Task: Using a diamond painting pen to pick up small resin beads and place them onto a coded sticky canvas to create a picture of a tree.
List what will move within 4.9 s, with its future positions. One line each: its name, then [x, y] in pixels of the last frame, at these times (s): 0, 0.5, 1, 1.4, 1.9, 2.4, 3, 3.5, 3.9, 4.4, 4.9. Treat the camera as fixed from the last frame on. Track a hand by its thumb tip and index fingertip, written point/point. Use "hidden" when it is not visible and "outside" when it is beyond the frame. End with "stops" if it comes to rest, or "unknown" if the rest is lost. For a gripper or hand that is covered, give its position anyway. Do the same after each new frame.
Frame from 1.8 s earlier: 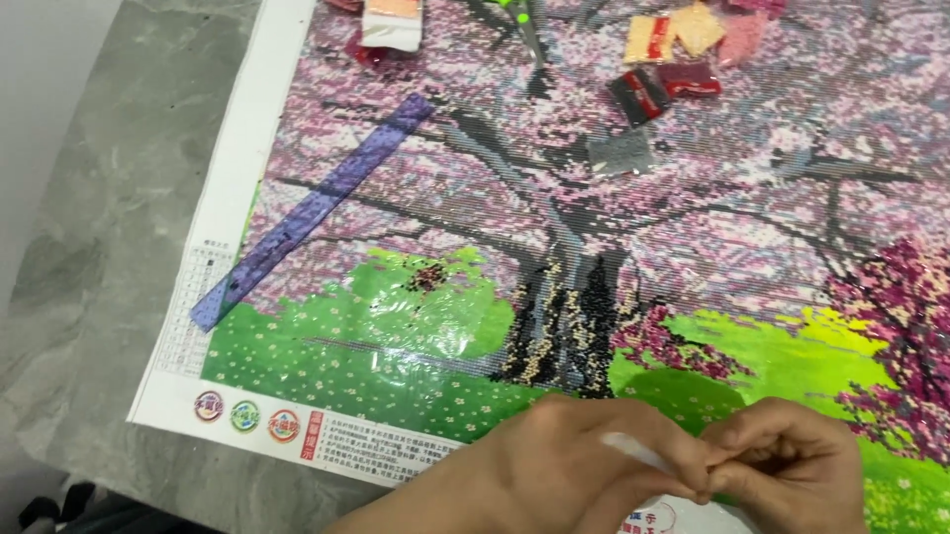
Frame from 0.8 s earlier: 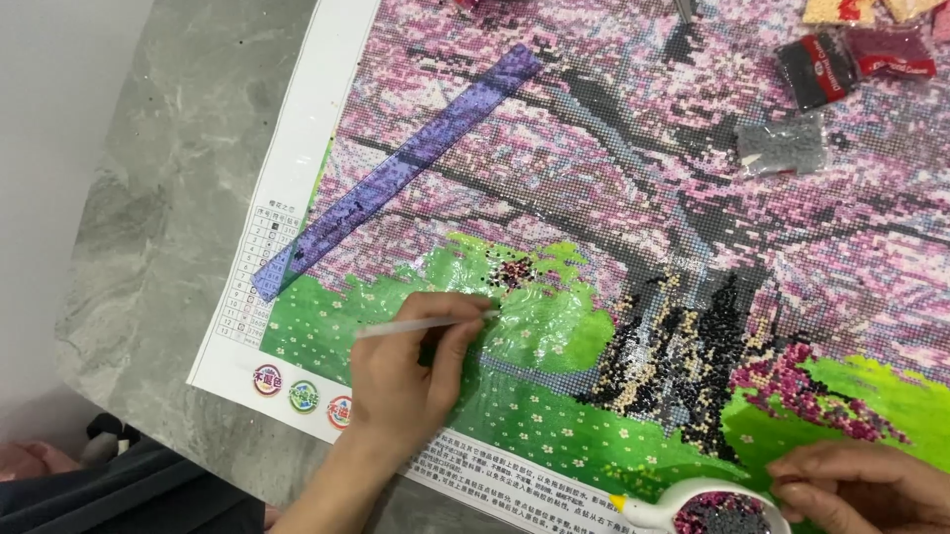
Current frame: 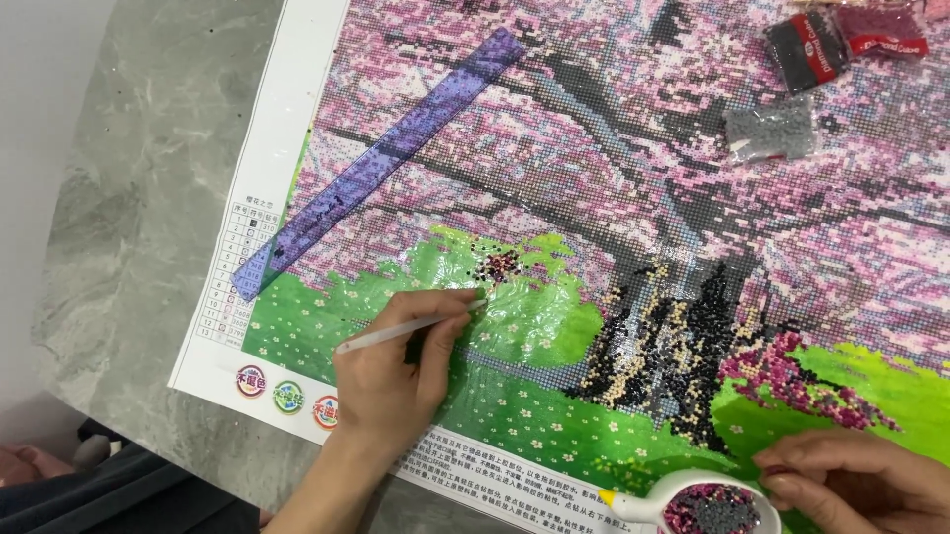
translucent white diamond painting pen: [411, 326] [391, 321] [548, 314] [567, 283] [580, 278] [579, 278] [562, 310] [762, 478] [783, 508] [674, 367] [421, 238]
left hand: [458, 316]/[461, 305] [452, 317]/[448, 310] [620, 324]/[640, 317] [616, 284]/[633, 270] [629, 279]/[641, 267] [626, 280]/[644, 265] [643, 293]/[660, 289] [844, 525]/[864, 505] outside [724, 453]/[741, 440] [389, 235]/[376, 202]
right hand: [778, 491]/[777, 450] [774, 491]/[775, 452] [764, 481]/[769, 465] [766, 495]/[774, 467] [767, 493]/[775, 471] [766, 492]/[775, 474] [767, 490]/[765, 470] outside/[818, 506] outside/[808, 499] [791, 506]/[802, 461] [775, 500]/[779, 458]

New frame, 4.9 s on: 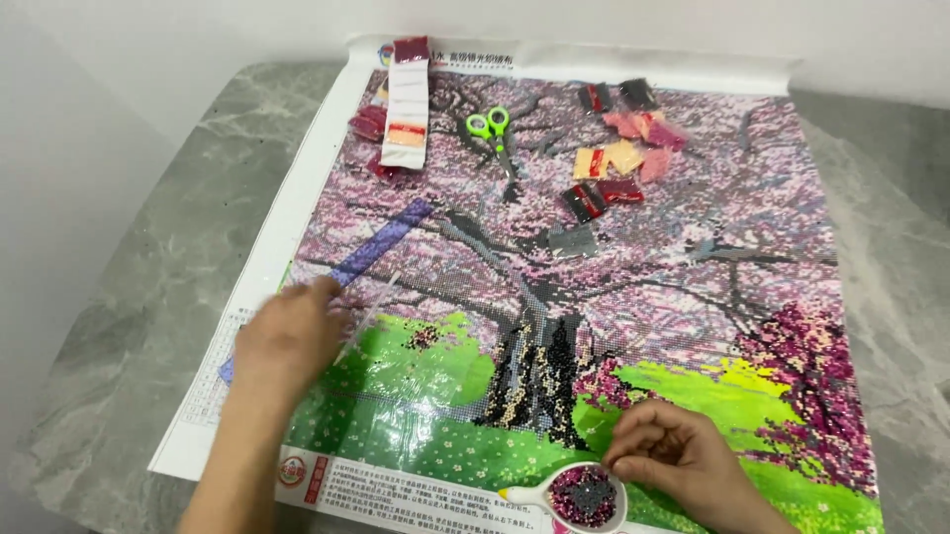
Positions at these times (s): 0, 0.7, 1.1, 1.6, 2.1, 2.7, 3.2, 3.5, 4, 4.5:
translucent purple ruler: [335, 279] [331, 275] [337, 264] [564, 360] [556, 366] [544, 375] stops
left hand: [346, 312]/[338, 296] [305, 316]/[300, 290] [297, 309]/[298, 286] [500, 400]/[531, 376] [516, 394]/[553, 380] [566, 400]/[568, 391] [472, 405]/[479, 416] [441, 409]/[458, 424] [448, 407]/[491, 404] [518, 395]/[520, 413]
right hand: [615, 468]/[613, 439] [617, 476]/[618, 448] [622, 472]/[620, 445] [662, 420]/[663, 381] [671, 413]/[632, 360] [681, 408]/[632, 365] stops

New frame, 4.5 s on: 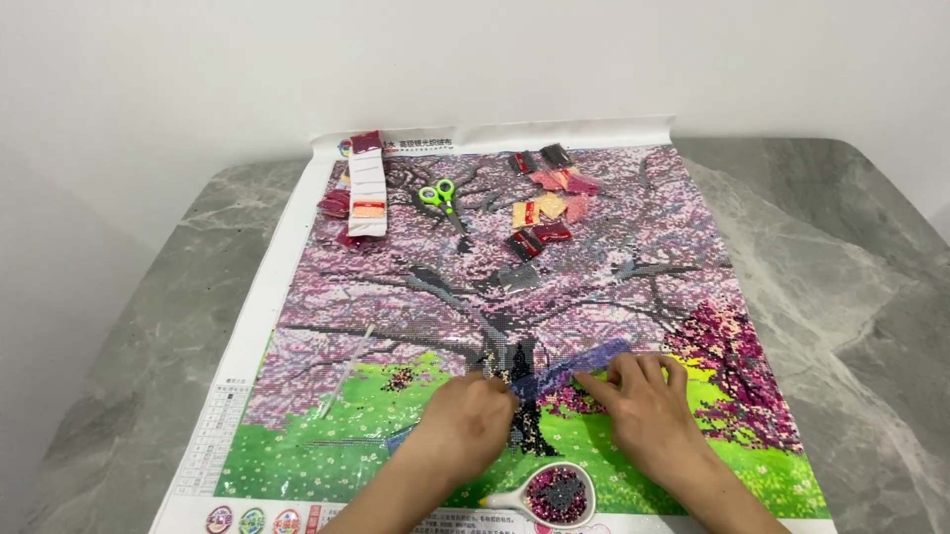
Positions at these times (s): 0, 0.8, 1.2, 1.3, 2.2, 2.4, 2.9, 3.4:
translucent purple ruler: [511, 395] [472, 368] [468, 362] [472, 363] [525, 400] [525, 399] [546, 415] [530, 415]
left hand: [485, 412]/[490, 430] [446, 404]/[458, 403] [451, 383]/[452, 395] [443, 392]/[447, 409] [477, 432]/[481, 447] [490, 425]/[484, 441] [509, 425]/[507, 439] [477, 422]/[481, 435]
right hand: [630, 406]/[580, 375] [522, 363]/[499, 345] [522, 365]/[495, 348] [532, 370]/[498, 350] [589, 384]/[556, 375] [585, 383]/[561, 374] [605, 410]/[594, 402] [608, 409]/[586, 398]

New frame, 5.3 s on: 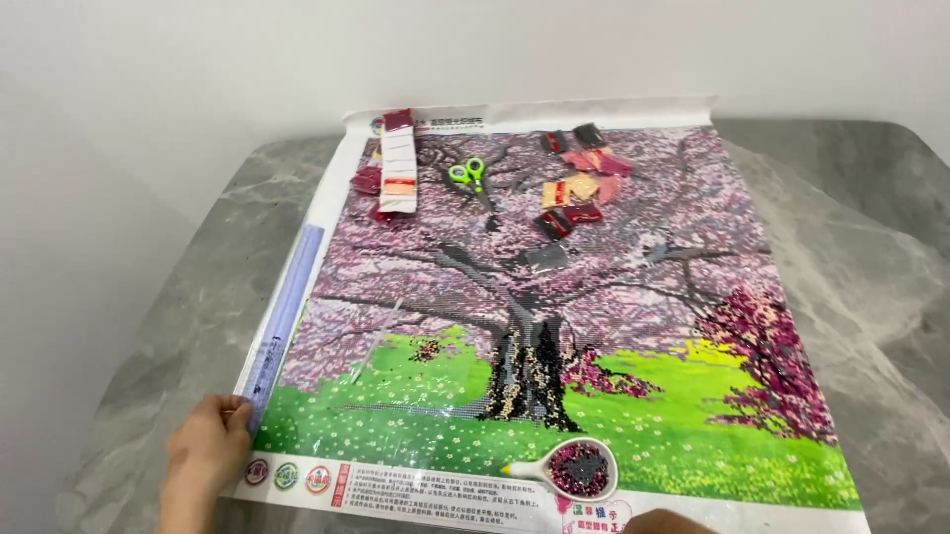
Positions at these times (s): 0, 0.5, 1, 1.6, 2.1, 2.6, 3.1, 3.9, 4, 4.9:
translucent white diamond painting pen: [376, 343] [373, 338] [397, 260] [499, 325] [493, 315] [490, 321] [499, 350] [489, 297] stops
left hand: [244, 407]/[244, 410] [363, 371]/[354, 357] [415, 311]/[416, 284] [572, 351]/[559, 333] [567, 357]/[553, 335] [565, 361]/[552, 345] [571, 373]/[568, 359] [549, 347]/[525, 321] [544, 340]/[518, 317] [540, 332]/[509, 313]
right hand: outside [604, 372]/[611, 378] [613, 338]/[634, 299] [626, 351]/[692, 339] [633, 373]/[694, 361] [635, 380]/[698, 368] [628, 367]/[692, 363] [642, 372]/[695, 359] [643, 367]/[700, 355] [635, 367]/[683, 373]

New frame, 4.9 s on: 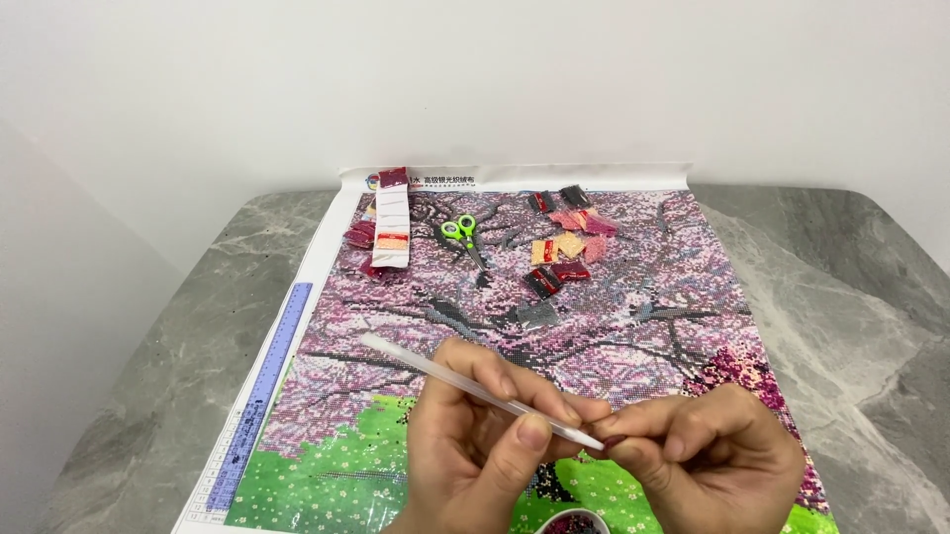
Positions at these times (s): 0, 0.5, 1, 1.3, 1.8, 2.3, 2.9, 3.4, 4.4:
translucent white diamond painting pen: [482, 393] [485, 393] [473, 407] [466, 421] [501, 411] [505, 403] [298, 392] [343, 426] [330, 438]
left hand: [536, 421]/[504, 397] [536, 422]/[509, 396] [539, 425]/[502, 409] [542, 431]/[508, 422] [550, 427]/[519, 410] [541, 410]/[515, 400] [349, 393]/[330, 375] [365, 437]/[361, 415] [354, 440]/[353, 429]
right hand: [628, 448]/[675, 455] [629, 444]/[673, 453] [627, 444]/[677, 457] [615, 453]/[668, 465] [644, 514]/[659, 486] [605, 475]/[642, 440] [730, 461]/[720, 432] [641, 454]/[644, 436] [625, 466]/[625, 450]

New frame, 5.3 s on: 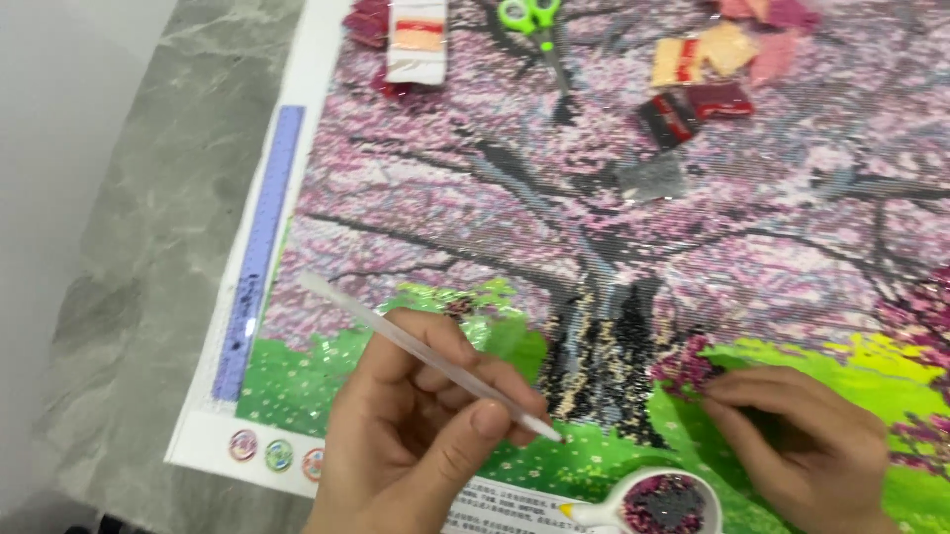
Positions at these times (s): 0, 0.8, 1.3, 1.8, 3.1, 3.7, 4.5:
translucent white diamond painting pen: [430, 357] [655, 304] [656, 315] [711, 299] [711, 288] [713, 287] [558, 276]
left hand: [497, 397]/[473, 364] [687, 334]/[687, 310] [691, 338]/[694, 321] [726, 327]/[732, 306] [720, 324]/[728, 304] [716, 322]/[727, 305] [543, 343]/[548, 305]
right hand: [709, 400]/[714, 396] [720, 429]/[711, 426] [737, 434]/[715, 423] [735, 432]/[715, 424] [728, 426]/[711, 421] [727, 426]/[711, 421] [734, 431]/[720, 430]

